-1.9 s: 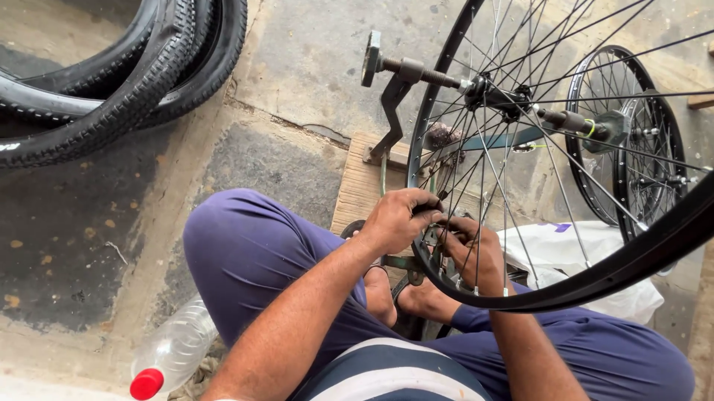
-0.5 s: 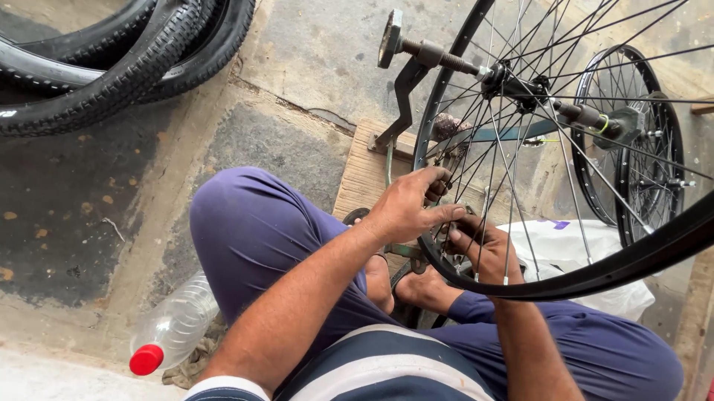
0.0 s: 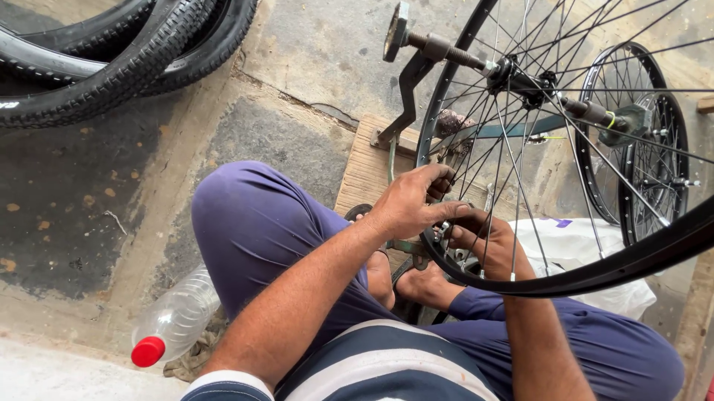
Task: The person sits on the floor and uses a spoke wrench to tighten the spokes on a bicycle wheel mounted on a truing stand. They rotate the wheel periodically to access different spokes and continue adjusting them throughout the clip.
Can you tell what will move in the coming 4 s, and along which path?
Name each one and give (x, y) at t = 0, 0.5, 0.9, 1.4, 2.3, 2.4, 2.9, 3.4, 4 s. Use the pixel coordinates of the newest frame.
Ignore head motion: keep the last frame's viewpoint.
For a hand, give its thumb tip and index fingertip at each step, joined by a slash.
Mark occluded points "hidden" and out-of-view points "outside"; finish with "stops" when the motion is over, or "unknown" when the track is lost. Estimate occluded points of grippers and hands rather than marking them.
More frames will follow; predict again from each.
small metal spoke wrench: (442, 231) (443, 239) (443, 236) (449, 227) (439, 227) (441, 227) (465, 255) (433, 226) (445, 238)
left hand: (467, 209)/(449, 182) (474, 216)/(453, 178) (470, 215)/(454, 178) (463, 205)/(441, 156) (469, 209)/(446, 161) (469, 211)/(445, 160) (490, 212)/(449, 176) (460, 212)/(443, 164) (476, 215)/(449, 175)
right hand: (455, 231)/(450, 217) (452, 233)/(449, 211) (442, 243)/(445, 220) (453, 221)/(452, 207) (427, 224)/(437, 215) (428, 227)/(449, 218) (475, 257)/(458, 216) (416, 224)/(435, 205) (453, 248)/(445, 228)

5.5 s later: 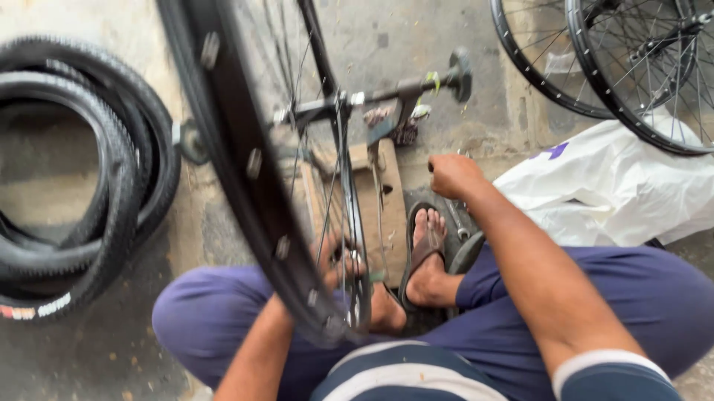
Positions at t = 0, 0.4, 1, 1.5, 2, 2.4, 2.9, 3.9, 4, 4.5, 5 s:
black spoked bicycle wheel: (318, 110) (313, 134) (296, 160) (310, 165) (308, 170) (307, 173) (295, 151) (301, 172) (304, 169) (302, 183) (298, 180)
dirty brown rag: (392, 123) (392, 123) (395, 287) (386, 283) (390, 283) (396, 280) (393, 281) (394, 279) (386, 293) (395, 274) (387, 270)
left hand: (356, 268)/(353, 251) (361, 274)/(349, 250) (367, 250)/(357, 229) (366, 252)/(354, 234) (366, 253)/(354, 236) (367, 253)/(354, 238) (359, 250)/(349, 231) (361, 251)/(355, 229) (359, 250)/(350, 237) (366, 253)/(356, 233) (366, 249)/(354, 233)
right hand: (435, 178)/(429, 167) (399, 150)/(405, 146) (386, 289)/(377, 275) (382, 300)/(377, 288) (389, 294)/(382, 288) (377, 312)/(377, 287) (373, 325)/(370, 300) (371, 319)/(375, 287) (374, 296)/(374, 286) (397, 277)/(389, 263) (386, 311)/(379, 294)

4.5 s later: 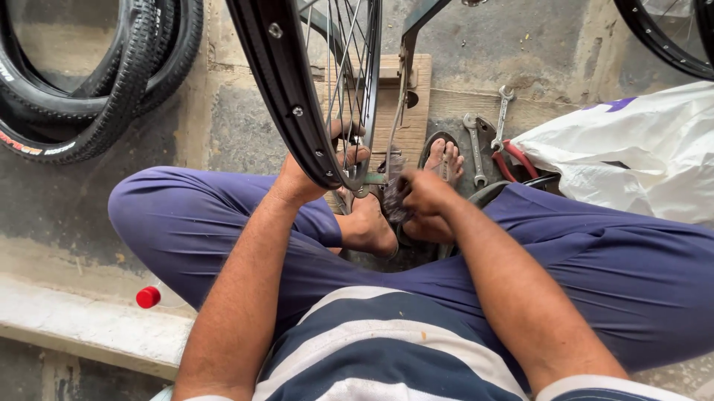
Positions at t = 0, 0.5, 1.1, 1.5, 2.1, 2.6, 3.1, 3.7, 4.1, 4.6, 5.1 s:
black spoked bicycle wheel: (316, 50) (313, 47) (313, 48) (315, 48) (317, 57) (331, 55) (336, 64) (376, 10) outside outside outside
small metal spoke wrench: hidden hidden hidden hidden hidden hidden hidden hidden hidden (377, 119) (407, 113)
dirty brown rag: (395, 192) (388, 185) (392, 196) (396, 195) (389, 202) (396, 219) (439, 103) (447, 92) stops
left hand: (369, 150)/(364, 130) (369, 148)/(361, 132) (369, 147)/(360, 128) (365, 151)/(356, 135) (368, 150)/(358, 135) (373, 152)/(368, 135) (367, 156)/(362, 138) (373, 135)/(359, 121) (332, 104)/(328, 92) (311, 136)/(290, 108) (344, 202)/(324, 179)
right hand: (397, 201)/(392, 186) (376, 232)/(374, 215) (448, 106)/(450, 96) (412, 215)/(413, 210) (372, 234)/(369, 224) (392, 233)/(393, 218) (437, 116)/(449, 95) (395, 131)/(392, 116) (363, 137)/(367, 125) (367, 128)/(371, 124) (413, 110)/(421, 101)

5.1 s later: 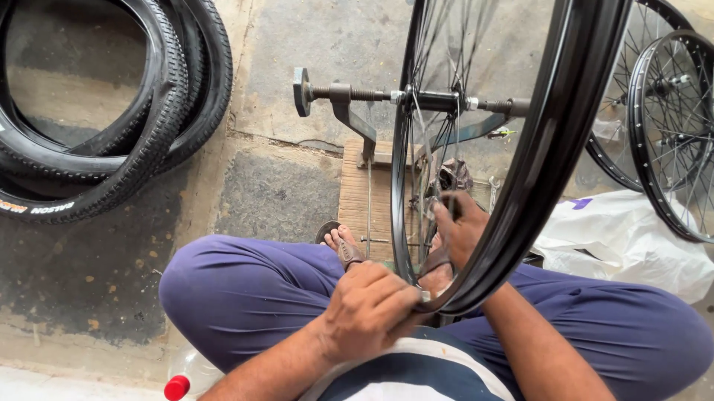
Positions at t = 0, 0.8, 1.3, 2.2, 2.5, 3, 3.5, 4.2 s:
black spoked bicycle wheel: (435, 101) (437, 101) (437, 100) (432, 102) (456, 94) (458, 90) (454, 91) (451, 93)
small metal spoke wrench: (433, 206) (430, 241) (430, 242) (448, 232) (422, 235) (420, 238) (424, 237) (421, 251)
left hand: (430, 313)/(418, 295) (401, 301)/(403, 276) (404, 297)/(402, 282) (390, 222)/(392, 209) (425, 211)/(406, 175) (428, 212)/(407, 178) (430, 219)/(408, 178) (433, 224)/(415, 179)
right hand: (439, 206)/(444, 197) (433, 248)/(427, 249) (430, 253)/(430, 244) (450, 236)/(445, 227) (423, 234)/(422, 224) (425, 237)/(421, 228) (412, 240)/(427, 230) (425, 254)/(420, 236)

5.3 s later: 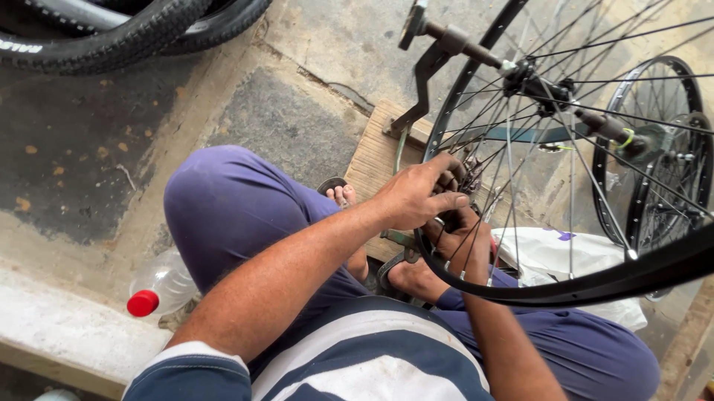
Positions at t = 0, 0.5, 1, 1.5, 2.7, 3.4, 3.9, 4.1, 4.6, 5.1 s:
black spoked bicycle wheel: (539, 88) (539, 87) (529, 90) (581, 87) (523, 93) (567, 89) (561, 89) (536, 90) stops
small metal spoke wrench: (440, 225) (466, 264) (430, 222) (458, 210) (431, 231) (431, 229) (438, 227) (450, 221) (440, 233) (439, 239)
left hand: (466, 201)/(459, 173) (497, 212)/(475, 161) (456, 200)/(449, 153) (510, 306)/(505, 278) (416, 277)/(428, 256) (477, 322)/(469, 283) (466, 315)/(456, 275) (444, 220)/(438, 198) (452, 211)/(444, 165) (460, 219)/(447, 174)
right hand: (425, 221)/(436, 210) (468, 258)/(468, 226) (429, 223)/(426, 207) (463, 214)/(472, 200) (436, 235)/(435, 219) (437, 227)/(435, 218) (438, 232)/(438, 218) (451, 229)/(448, 217) (447, 228)/(444, 210) (453, 239)/(442, 221)

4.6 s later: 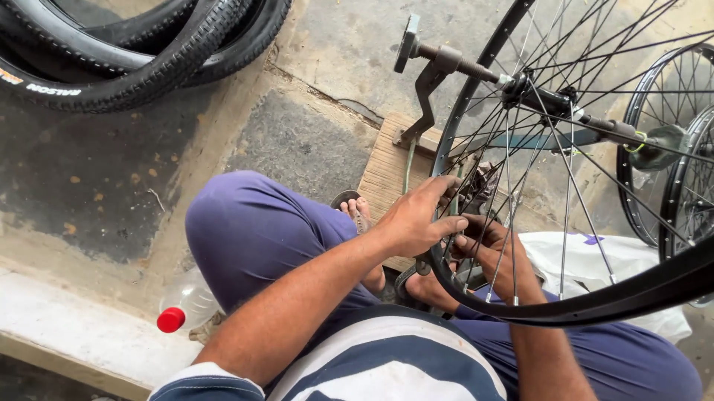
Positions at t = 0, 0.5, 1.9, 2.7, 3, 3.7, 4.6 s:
small metal spoke wrench: (453, 243) (452, 250) (448, 244) (451, 243) (451, 245) (485, 236) (458, 258)
left hand: (462, 222)/(453, 176) (469, 231)/(456, 184) (471, 228)/(461, 181) (475, 225)/(460, 174) (473, 224)/(458, 177) (467, 206)/(460, 190) (462, 244)/(471, 231)
right hand: (460, 238)/(456, 220) (467, 250)/(455, 231) (442, 242)/(447, 229) (457, 243)/(456, 227) (458, 251)/(452, 238) (483, 243)/(486, 225) (471, 260)/(471, 242)

